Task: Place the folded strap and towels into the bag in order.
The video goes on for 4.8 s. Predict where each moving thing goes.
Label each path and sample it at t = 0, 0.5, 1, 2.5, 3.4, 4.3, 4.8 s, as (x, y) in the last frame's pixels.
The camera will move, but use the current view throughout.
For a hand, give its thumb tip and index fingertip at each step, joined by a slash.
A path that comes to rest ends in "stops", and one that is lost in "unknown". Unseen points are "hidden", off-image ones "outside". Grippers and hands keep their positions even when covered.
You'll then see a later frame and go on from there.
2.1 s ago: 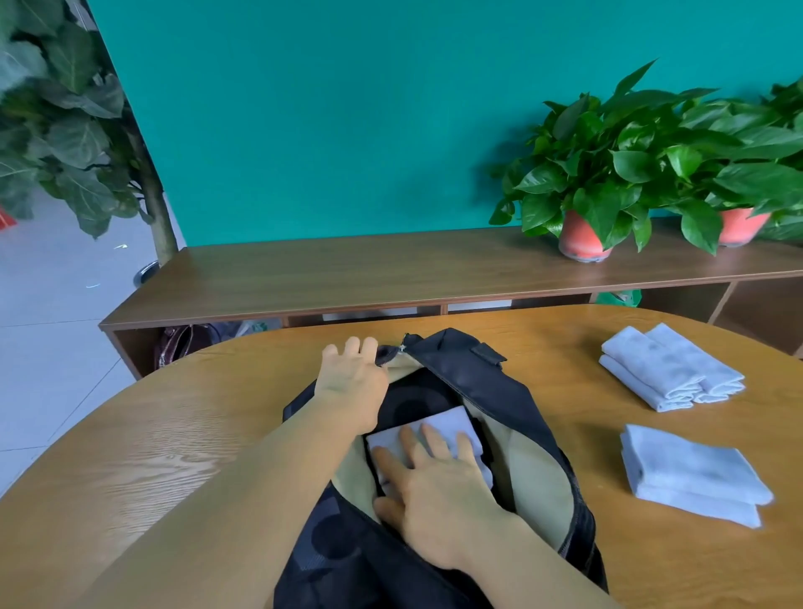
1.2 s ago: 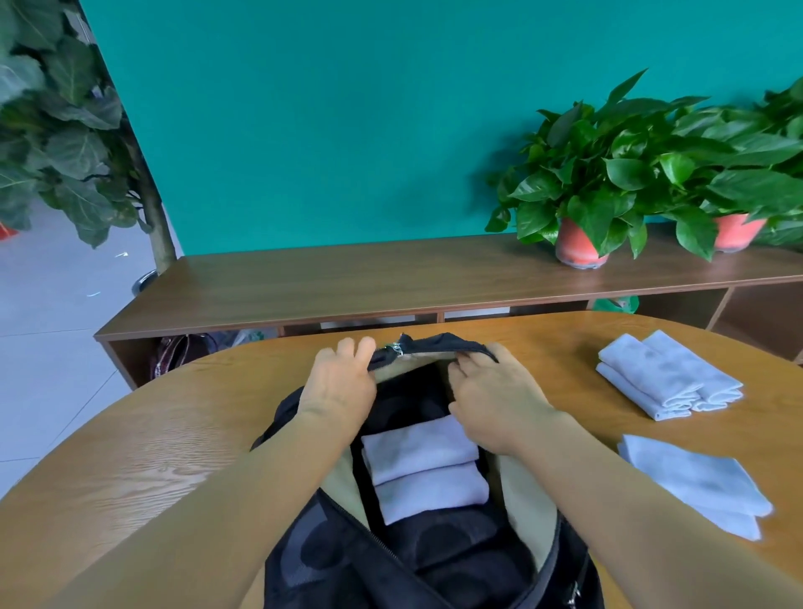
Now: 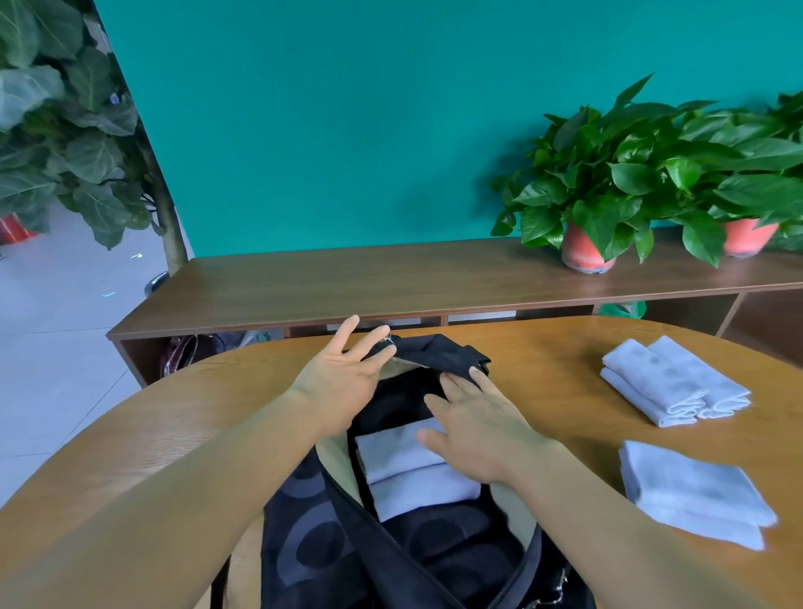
black bag with beige lining: (420, 502) (413, 518) stops
folded pale blue towel: (696, 483) (696, 483) (696, 483) (747, 485) (407, 412) (398, 413) (390, 416)
left hand: (348, 381)/(371, 372) (480, 426)/(505, 422) (667, 465)/(653, 447) (691, 446)/(679, 433) (369, 415)/(376, 388) (400, 456)/(400, 409) (438, 452)/(431, 409)
right hand: (419, 419)/(427, 397) (559, 451)/(541, 442) (786, 489)/(783, 481) (778, 497)/outside (469, 411)/(440, 385) (425, 446)/(409, 420) (498, 455)/(486, 469)

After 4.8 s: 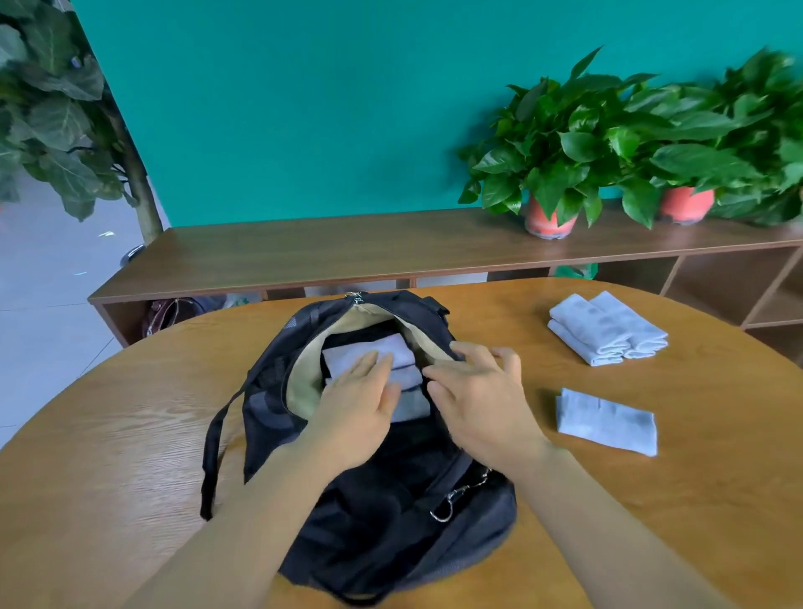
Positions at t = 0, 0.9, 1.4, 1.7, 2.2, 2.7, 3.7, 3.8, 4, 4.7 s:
black bag with beige lining: (376, 446) (376, 446) (376, 446) (376, 446) (376, 446) (376, 446) (357, 395) stops
folded pale blue towel: (607, 422) (605, 422) (616, 434) (589, 375) (361, 356) (367, 339) (352, 327) (358, 328) stops
left hand: (393, 378)/(390, 347) (568, 402)/(561, 409) (587, 412)/(574, 404) (556, 359)/(544, 347) (325, 349)/(335, 339) (334, 344)/(342, 326) (312, 337)/(316, 313) (312, 348)/(330, 339) (305, 344)/(337, 345) (331, 353)/(320, 325)
right hand: (441, 377)/(433, 391) (648, 415)/(654, 440) (658, 431)/(662, 433) (624, 362)/(639, 355) (397, 384)/(392, 351) (405, 334)/(387, 324) (354, 357)/(343, 323) (351, 360)/(338, 327) (347, 362)/(331, 334) (331, 361)/(326, 339)

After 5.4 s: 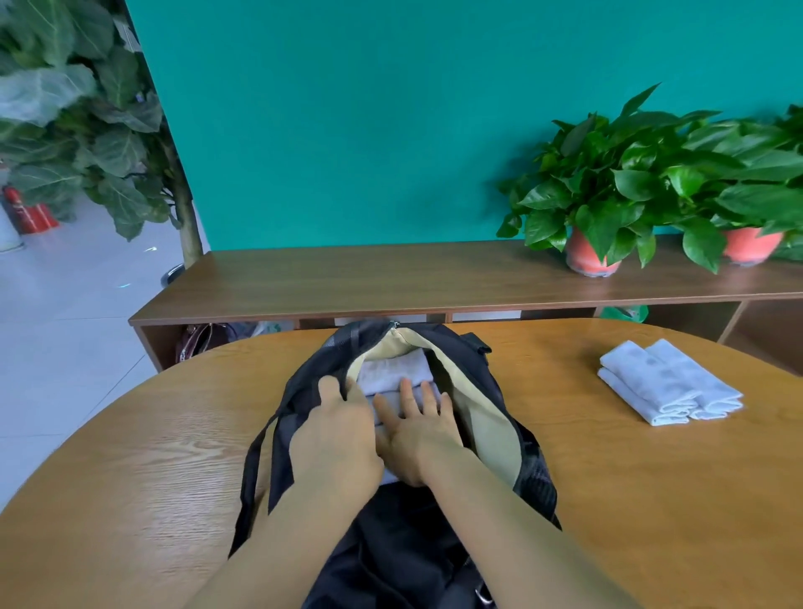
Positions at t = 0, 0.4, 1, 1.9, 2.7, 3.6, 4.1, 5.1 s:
folded pale blue towel: (647, 374) (647, 374) (647, 374) (647, 374) (653, 411) (669, 523) (666, 533) (712, 538)
folded pale blue towel: (637, 399) (637, 399) (637, 399) (637, 399) (639, 433) (677, 565) (674, 550) (674, 550)
folded pale blue towel: (695, 370) (695, 370) (695, 370) (695, 370) (666, 378) (632, 464) (632, 472) (632, 472)
left hand: (353, 444)/(348, 397) (357, 482)/(366, 414) (562, 444)/(582, 391) (660, 352)/(663, 331) (643, 378)/(649, 359) (631, 491)/(600, 443) (619, 509)/(571, 471) (671, 518)/(651, 502)
right hand: (378, 433)/(379, 390) (394, 432)/(395, 396) (584, 434)/(584, 395) (712, 377)/(762, 371) (676, 411)/(683, 376) (691, 501)/(640, 448) (764, 502)/(748, 485) (729, 522)/(753, 536)

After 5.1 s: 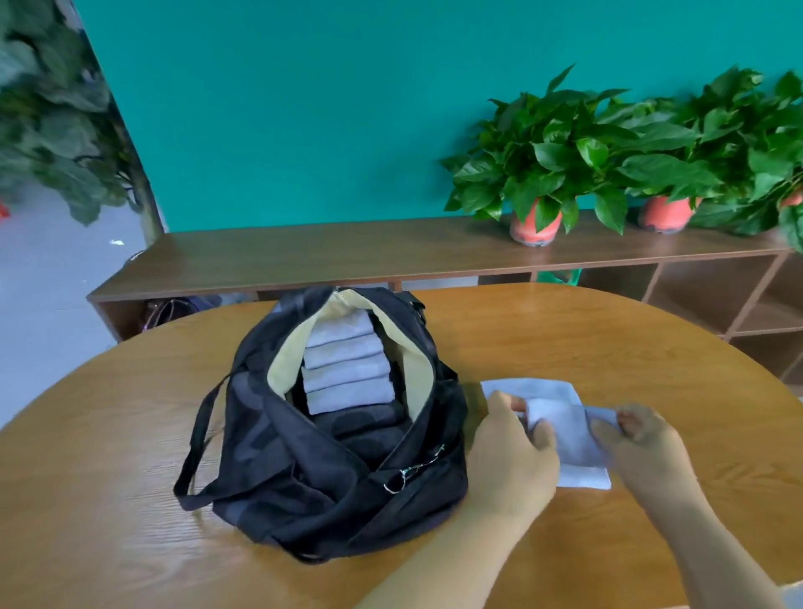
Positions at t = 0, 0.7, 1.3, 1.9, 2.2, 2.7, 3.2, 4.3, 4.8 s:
folded pale blue towel: (571, 429) (347, 337) (341, 338) (342, 333) (338, 320) (338, 331) stops
folded pale blue towel: (580, 477) (580, 477) (580, 477) (580, 477) (580, 477) (580, 477) (580, 477) (580, 477) (548, 462)
left hand: (538, 415)/(525, 406) (310, 331)/(314, 322) (317, 338)/(313, 320) (321, 346)/(323, 317) (304, 333)/(316, 305) (320, 345)/(315, 313) (324, 359)/(323, 328) (518, 414)/(515, 425) (515, 442)/(499, 438)
right hand: (591, 421)/(605, 428) (379, 317)/(382, 301) (357, 340)/(379, 322) (381, 370)/(374, 351) (387, 350)/(367, 326) (373, 344)/(365, 321) (361, 355)/(365, 356) (608, 431)/(602, 429) (575, 441)/(589, 454)

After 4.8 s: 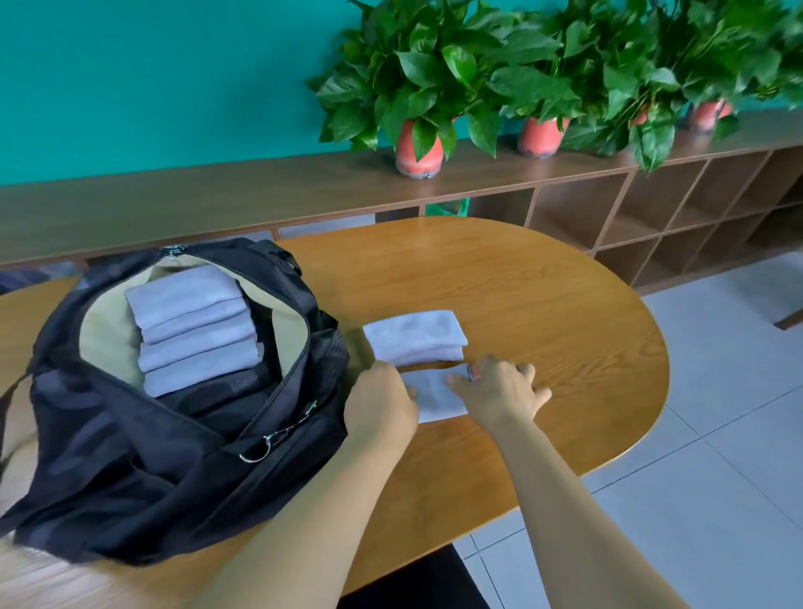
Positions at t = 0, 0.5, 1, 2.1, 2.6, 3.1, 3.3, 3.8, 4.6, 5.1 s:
folded pale blue towel: (434, 393) (440, 403) (287, 338) (192, 328) (199, 335) (190, 326) stops
left hand: (400, 382)/(386, 380) (407, 391)/(394, 386) (249, 327)/(215, 362) (127, 325)/(127, 308) (153, 396)/(168, 354) (175, 330)/(194, 307) (247, 337)/(272, 319) (393, 321)/(394, 298) (397, 330)/(384, 330) (398, 328)/(389, 323)
right hand: (457, 368)/(471, 378) (460, 371)/(480, 377) (305, 301)/(328, 305) (236, 290)/(246, 292) (240, 367)/(232, 349) (257, 332)/(249, 339) (322, 318)/(316, 318) (473, 323)/(470, 314) (438, 327)/(449, 305) (443, 330)/(450, 323)

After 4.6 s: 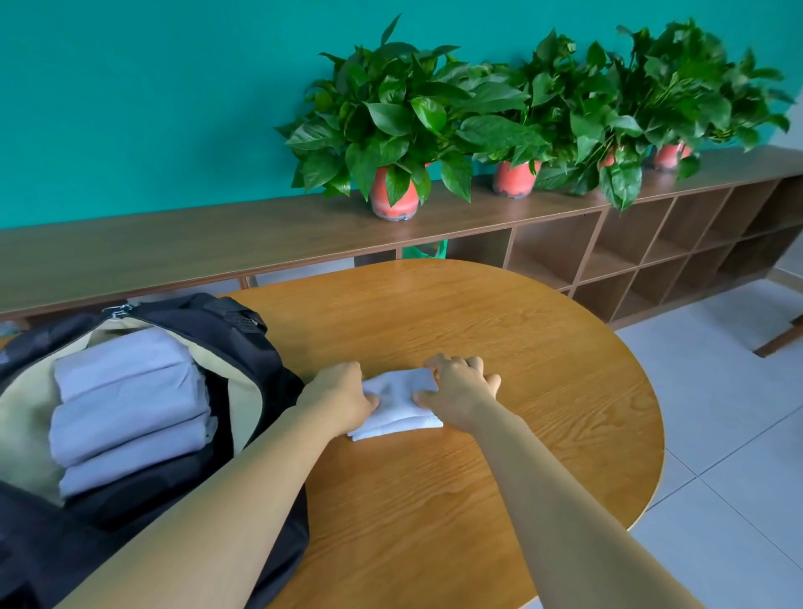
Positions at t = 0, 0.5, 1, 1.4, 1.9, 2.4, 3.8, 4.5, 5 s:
folded pale blue towel: (398, 396) (399, 397) (404, 388) (155, 439) (131, 457) (126, 455) (114, 453) stops
folded pale blue towel: (399, 427) (399, 427) (399, 427) (399, 427) (399, 427) (399, 427) (392, 408) (402, 423) (134, 477)
left hand: (369, 391)/(356, 392) (370, 390)/(361, 384) (358, 369)/(355, 374) (98, 423)/(76, 413) (64, 440)/(30, 445) (80, 485)/(96, 441) (355, 399)/(344, 386) (372, 406)/(358, 404) (79, 473)/(61, 464)
right hand: (415, 386)/(426, 359) (420, 389)/(427, 381) (431, 392)/(450, 402) (235, 408)/(242, 424) (213, 415)/(215, 425) (183, 488)/(184, 444) (416, 385)/(435, 383) (420, 410)/(438, 413) (183, 441)/(195, 423)

